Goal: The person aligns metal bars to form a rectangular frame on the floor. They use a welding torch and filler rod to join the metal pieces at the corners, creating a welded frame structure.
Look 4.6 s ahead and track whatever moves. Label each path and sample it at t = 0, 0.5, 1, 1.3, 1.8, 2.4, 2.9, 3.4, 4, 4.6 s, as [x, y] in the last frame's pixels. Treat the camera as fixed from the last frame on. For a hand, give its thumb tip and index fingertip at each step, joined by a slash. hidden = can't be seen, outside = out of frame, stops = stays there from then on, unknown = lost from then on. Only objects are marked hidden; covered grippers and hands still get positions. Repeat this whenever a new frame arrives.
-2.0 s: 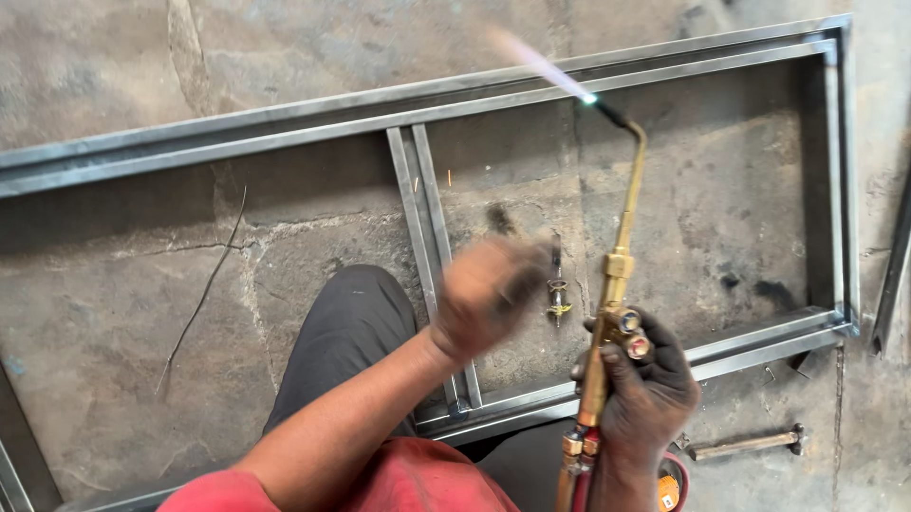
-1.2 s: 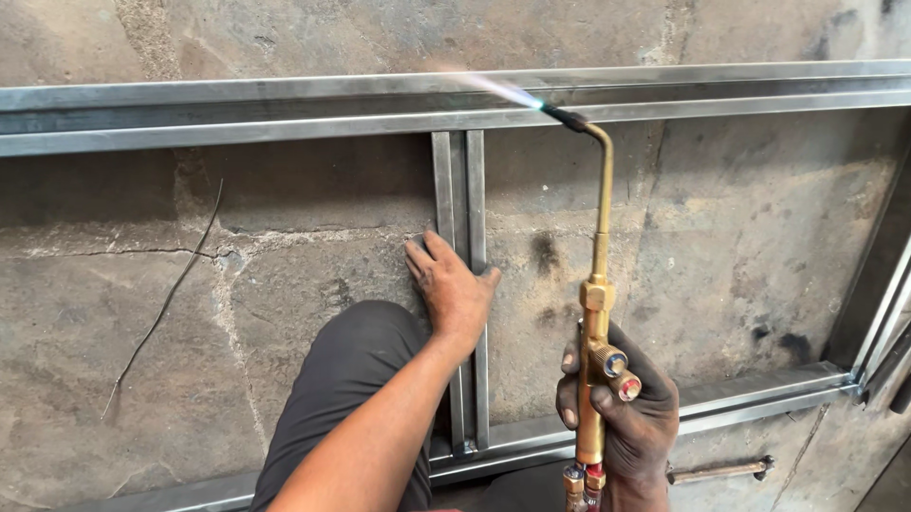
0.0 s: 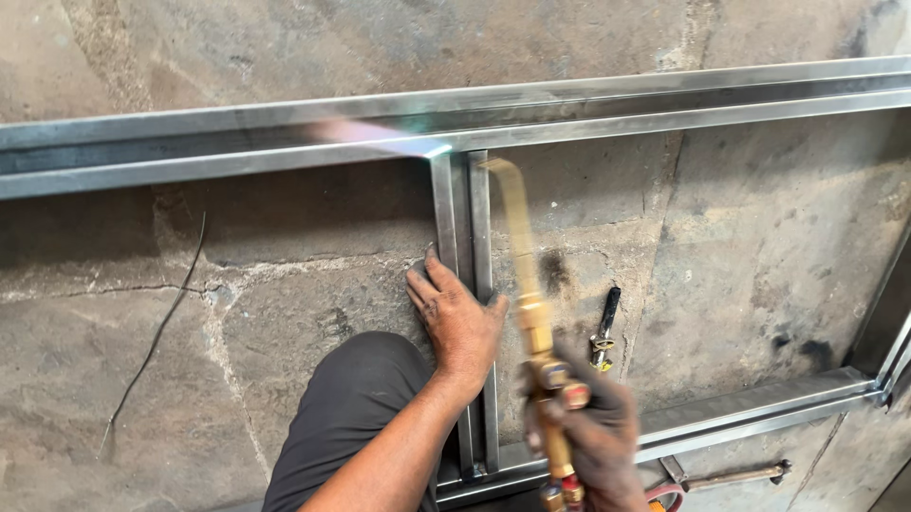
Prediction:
brass gas welding torch: [534, 313] [469, 308] [473, 310] [453, 334] [457, 324] [725, 231] [708, 197] [713, 192] stops
left hand: [503, 303]/[422, 256] [509, 298]/[430, 252] [508, 300]/[433, 253] [514, 303]/[433, 258] [515, 305]/[435, 256] [518, 304]/[440, 258] [523, 306]/[442, 259] [487, 284]/[422, 281] [515, 309]/[443, 272] [491, 289]/[447, 263]
right hand: [548, 407]/[549, 340] [504, 380]/[485, 351] [501, 384]/[488, 344] [485, 418]/[470, 365] [482, 401]/[469, 365] [680, 283]/[710, 257] [687, 250]/[714, 219] [435, 338]/[445, 321] [319, 299]/[331, 296] [423, 217]/[522, 156]

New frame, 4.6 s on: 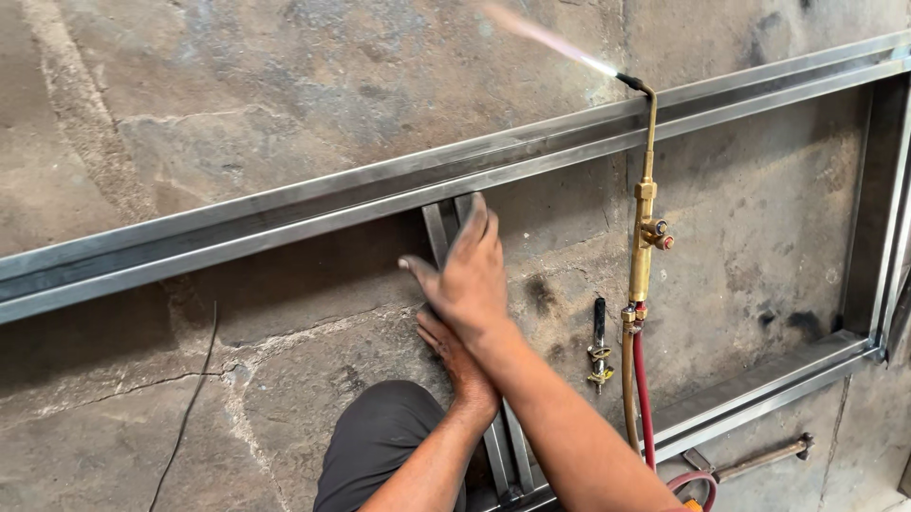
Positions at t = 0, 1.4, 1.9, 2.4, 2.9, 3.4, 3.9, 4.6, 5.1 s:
brass gas welding torch: [646, 191] [646, 191] [650, 180] [650, 184] [649, 184] [648, 183] [665, 249] [580, 297] [670, 355]
left hand: [481, 313]/[436, 297] [483, 313]/[416, 295] [502, 318]/[418, 294] [501, 322]/[417, 298] [502, 323]/[417, 300] [506, 320]/[422, 300] [509, 319]/[427, 294] stops
right hand: [407, 258]/[484, 189] [443, 265]/[497, 197] [630, 232]/[669, 213] [643, 216]/[654, 211] [642, 215]/[652, 210] [629, 248]/[652, 215] [670, 347]/[676, 288] [586, 396]/[600, 338] [672, 480]/[691, 409]

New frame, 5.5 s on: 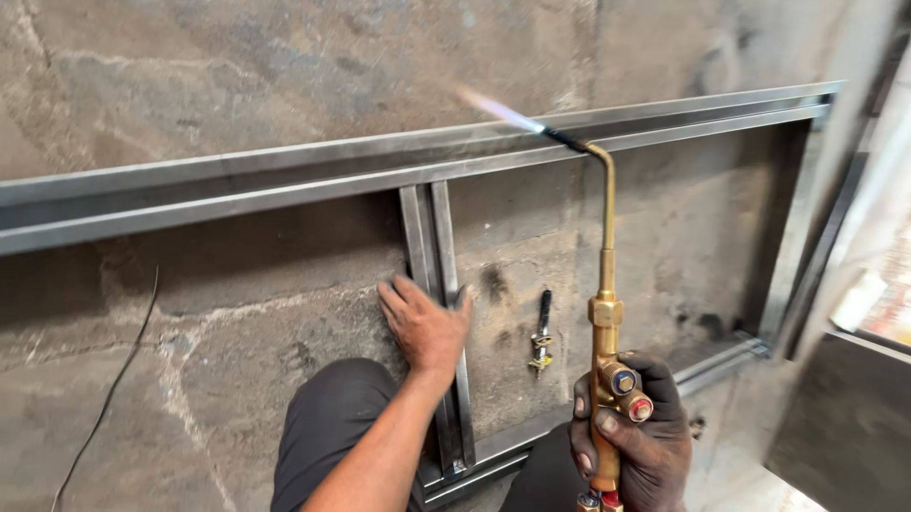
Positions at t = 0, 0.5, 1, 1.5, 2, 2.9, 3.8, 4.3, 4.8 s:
brass gas welding torch: [605, 311] [600, 292] [555, 285] [553, 291] [544, 299] [530, 299] [490, 299] [481, 301] [480, 302]
right hand: [602, 418]/[621, 356] [597, 385]/[617, 329] [556, 371]/[570, 316] [556, 374]/[564, 320] [551, 380]/[559, 331] [540, 376]/[551, 331] [508, 377]/[509, 338] [500, 377]/[498, 339] [498, 378]/[497, 341]

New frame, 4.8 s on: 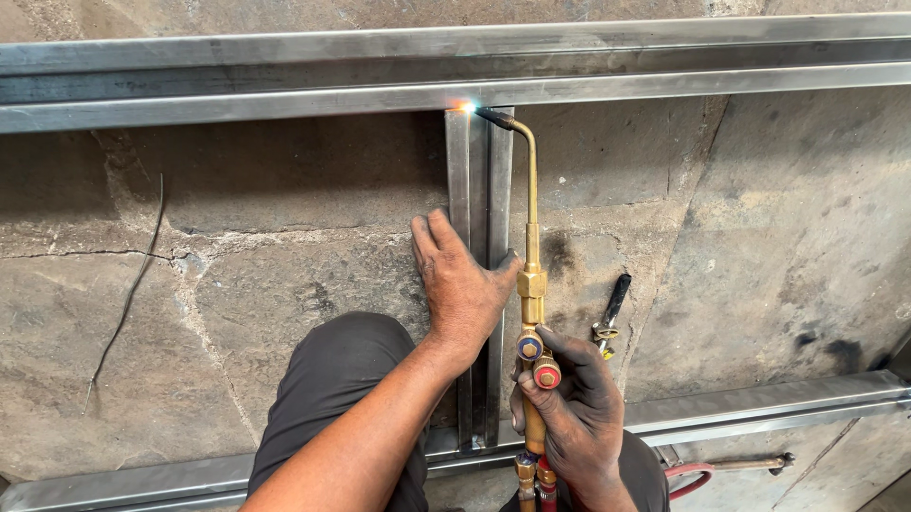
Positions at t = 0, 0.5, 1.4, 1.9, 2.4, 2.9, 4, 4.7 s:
brass gas welding torch: [532, 283] [529, 284] [561, 315] [551, 303] [577, 311] [620, 337] [768, 482] [662, 381]
left hand: [519, 264]/[435, 209] [517, 264]/[434, 210] [519, 264]/[428, 212] [519, 264]/[430, 212] [518, 262]/[430, 210] [516, 250]/[425, 208] [154, 271]/[142, 275] [519, 255]/[423, 208]
right hand: [528, 382]/[541, 336] [526, 380]/[539, 335] [545, 417]/[579, 350] [538, 403]/[567, 341] [560, 412]/[591, 349] [587, 450]/[633, 376] outside [632, 511]/[667, 423]

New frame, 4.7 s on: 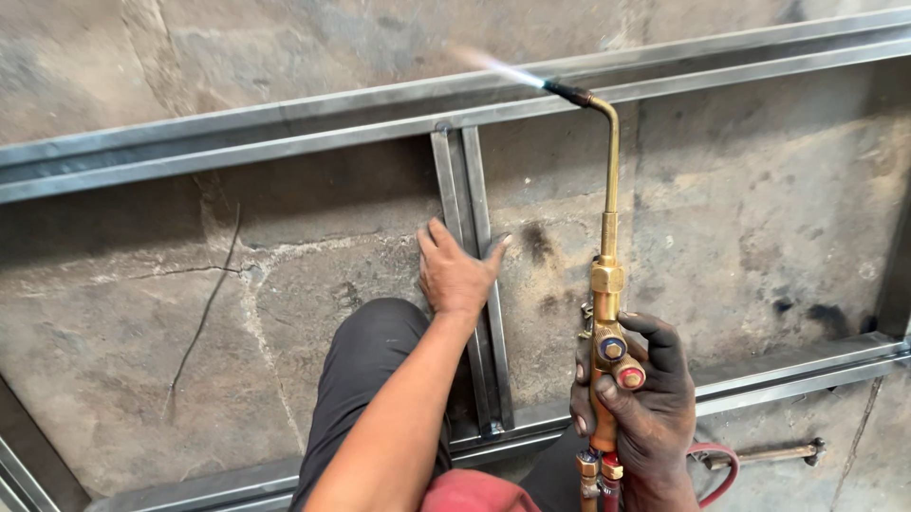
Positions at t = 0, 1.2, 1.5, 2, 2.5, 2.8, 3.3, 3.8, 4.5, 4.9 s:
brass gas welding torch: [606, 277] [546, 255] [544, 251] [551, 254] [573, 254] [592, 273] [681, 306] [674, 293] [637, 247] [595, 255]
thin metal filler rod: [208, 306] [208, 306] [208, 306] [208, 306] [208, 306] [208, 306] [208, 306] [224, 270] [272, 160] [280, 129]
left hand: [505, 241]/[424, 212] [508, 246]/[439, 209] [511, 244]/[444, 207] [509, 243]/[440, 203] [517, 246]/[444, 209] [518, 245]/[448, 210] [243, 266]/[224, 256] [229, 297]/[216, 295] [343, 140]/[327, 118] [306, 114]/[297, 103]
right hand: [599, 382]/[621, 317] [544, 334]/[564, 290] [543, 330]/[561, 284] [547, 333]/[569, 283] [565, 335]/[590, 285] [582, 370]/[610, 311] [660, 416]/[687, 352] [660, 395]/[687, 333] [636, 349]/[651, 297] [605, 345]/[619, 289]

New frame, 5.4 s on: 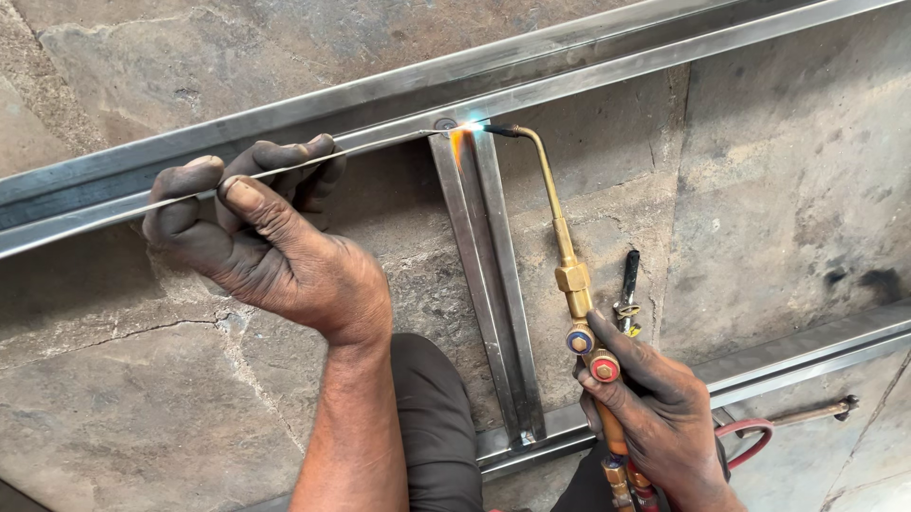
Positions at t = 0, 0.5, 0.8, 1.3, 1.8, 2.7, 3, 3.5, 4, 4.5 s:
brass gas welding torch: [572, 277] [565, 277] [564, 276] [564, 277] [563, 279] [560, 278] [563, 278] [667, 282] [753, 280] [727, 276]
thin metal filler rod: [206, 193] [207, 197] [206, 196] [209, 199] [217, 200] [213, 201] [212, 203] [550, 245] [474, 249] [480, 242]
left hand: [238, 188]/[204, 179] [241, 189]/[215, 181] [239, 188]/[217, 182] [243, 187]/[220, 177] [255, 193]/[235, 181] [252, 188]/[229, 174] [252, 193]/[226, 177] [454, 226]/[419, 227] [530, 259]/[426, 211] [523, 253]/[428, 209]
right hand: [588, 383]/[592, 319] [580, 383]/[583, 320] [579, 382]/[582, 319] [578, 382]/[579, 321] [576, 384]/[577, 322] [573, 383]/[576, 320] [578, 383]/[580, 321] [657, 397]/[690, 329] [713, 391]/[748, 339] [695, 384]/[728, 328]

